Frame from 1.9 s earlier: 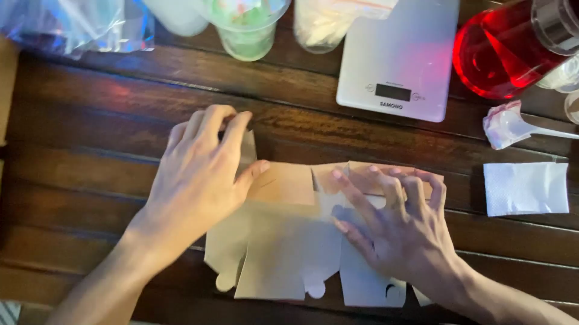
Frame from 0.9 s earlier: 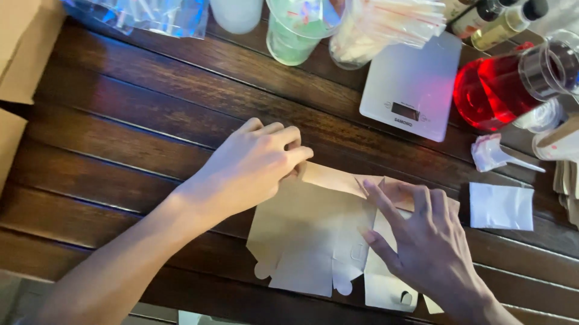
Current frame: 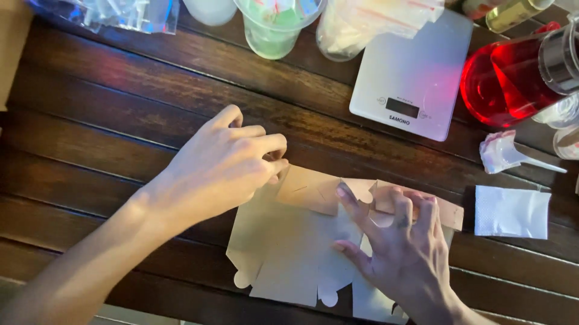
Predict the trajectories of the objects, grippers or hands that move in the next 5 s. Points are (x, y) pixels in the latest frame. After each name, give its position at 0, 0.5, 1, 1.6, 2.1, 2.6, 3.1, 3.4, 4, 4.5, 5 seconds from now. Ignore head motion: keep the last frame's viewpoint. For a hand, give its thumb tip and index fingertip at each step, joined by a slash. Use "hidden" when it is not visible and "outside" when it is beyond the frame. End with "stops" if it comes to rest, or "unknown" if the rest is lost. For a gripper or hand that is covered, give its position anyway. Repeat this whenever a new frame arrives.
left hand: (257, 165)/(269, 176) (277, 175)/(259, 161) (273, 177)/(235, 161) (273, 169)/(282, 169) (244, 158)/(290, 161) (271, 169)/(273, 168) (271, 172)/(265, 165) (273, 173)/(257, 156) (266, 172)/(268, 158) (271, 174)/(247, 154) (262, 169)/(294, 168)

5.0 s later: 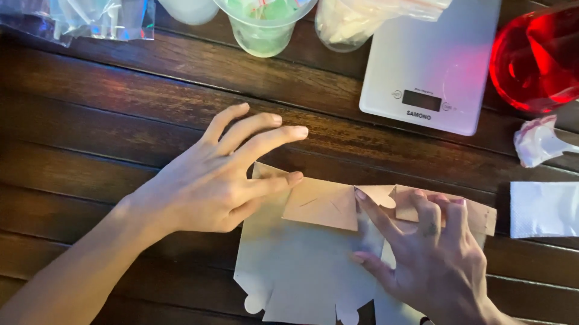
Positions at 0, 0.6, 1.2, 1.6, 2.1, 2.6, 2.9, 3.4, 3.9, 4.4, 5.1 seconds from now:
left hand: (264, 185)/(301, 181) (263, 167)/(265, 183) (270, 163)/(261, 172) (278, 169)/(259, 168) (264, 164)/(301, 172) (265, 186)/(287, 179) (256, 189)/(280, 180) (225, 170)/(233, 163) (272, 154)/(257, 155) (257, 190)/(295, 173) (240, 183)/(253, 178)

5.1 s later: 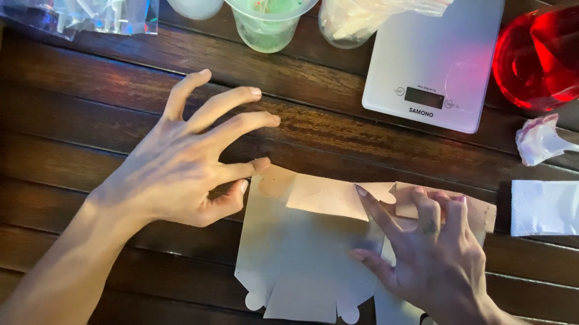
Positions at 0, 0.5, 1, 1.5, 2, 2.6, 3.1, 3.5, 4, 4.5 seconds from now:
flat brown cardboard box blank: (357, 255) (360, 256) (354, 254) (356, 258) (359, 265) outside outside (325, 288) (264, 277) (241, 249)
left hand: (244, 179)/(256, 174) (288, 180)/(275, 151) (253, 186)/(279, 178) (226, 171)/(262, 174) (221, 116)/(201, 122) outside outside (345, 308)/(412, 300) (332, 252)/(329, 243) (333, 203)/(349, 192)
right hand: (350, 249)/(363, 188) (350, 250)/(364, 189) (350, 251)/(364, 188) (349, 251)/(361, 187) (354, 248)/(369, 189) (353, 311)/(358, 266) (491, 316)/(468, 298) (453, 308)/(448, 275) (406, 251)/(406, 236) (372, 202)/(372, 189)

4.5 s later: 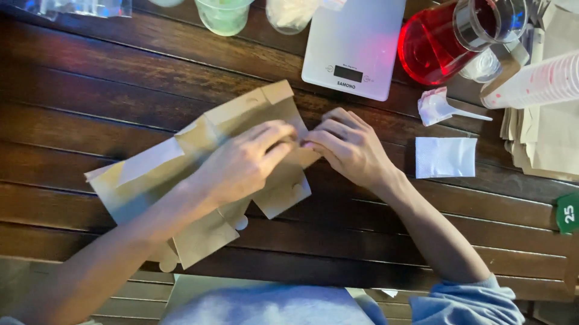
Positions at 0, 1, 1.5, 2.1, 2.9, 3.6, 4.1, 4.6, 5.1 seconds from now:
flat brown cardboard box blank: (208, 174) (199, 146) (197, 132) (207, 137) (206, 133) (211, 130) stops
left hand: (279, 152)/(292, 144) (280, 157)/(298, 122) (277, 154)/(294, 120) (288, 145)/(300, 115) (278, 150)/(295, 117) (283, 145)/(299, 112) (284, 147)/(296, 117) (285, 146)/(301, 111) (284, 150)/(299, 116)
right hand: (304, 146)/(305, 137) (299, 171)/(300, 133) (289, 168)/(299, 130) (302, 155)/(303, 129) (287, 176)/(292, 136) (297, 165)/(308, 125) (287, 190)/(296, 139) (299, 172)/(307, 118) (292, 174)/(298, 137)

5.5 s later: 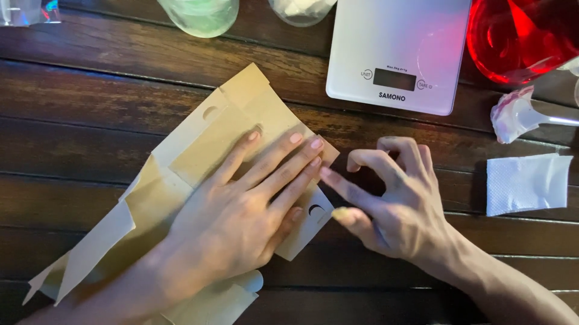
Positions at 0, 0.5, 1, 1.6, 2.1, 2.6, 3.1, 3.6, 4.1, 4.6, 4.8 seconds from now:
flat brown cardboard box blank: (186, 210) (188, 213) (188, 219) (188, 223) (188, 224) (190, 223) (190, 223) (187, 222) (185, 219) stops
left hand: (302, 207)/(321, 157) (306, 206)/(327, 153) (304, 212)/(329, 159) (304, 212)/(322, 160) (305, 213)/(323, 160) (305, 212)/(323, 161) (298, 212)/(286, 212) (301, 220)/(276, 212) (301, 219)/(313, 179) (302, 220)/(317, 173) (305, 217)/(318, 171)
right hand: (339, 215)/(322, 177) (349, 198)/(335, 155) (359, 181)/(324, 160) (348, 193)/(318, 174) (351, 193)/(342, 187) (356, 172)/(359, 159) (343, 188)/(363, 182) (335, 203)/(330, 172) (319, 220)/(323, 185) (326, 236)/(329, 174) (317, 219)/(328, 170)

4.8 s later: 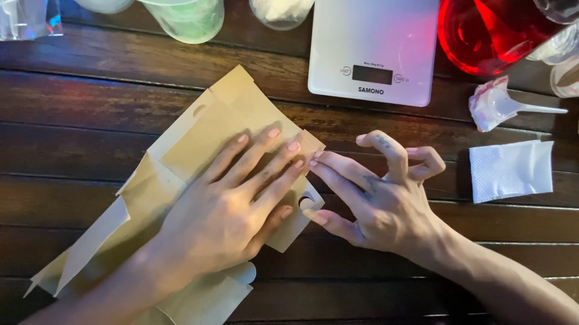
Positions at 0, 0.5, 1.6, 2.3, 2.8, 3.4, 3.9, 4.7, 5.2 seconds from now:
flat brown cardboard box blank: (181, 205) (180, 207) (179, 206) (177, 209) (177, 210) (177, 211) (179, 210) (188, 236) (182, 229)
left hand: (294, 203)/(305, 159) (291, 203)/(306, 161) (289, 203)/(301, 161) (279, 202)/(304, 161) (254, 206)/(301, 164) (252, 208)/(301, 164) (244, 203)/(300, 162) (274, 193)/(298, 156) (275, 192)/(297, 152)
right hand: (306, 206)/(315, 160) (325, 199)/(323, 153) (316, 220)/(313, 171) (322, 188)/(313, 160) (332, 182)/(318, 155) (325, 195)/(312, 159) (328, 193)/(310, 170) (343, 203)/(336, 195) (336, 202)/(323, 182)

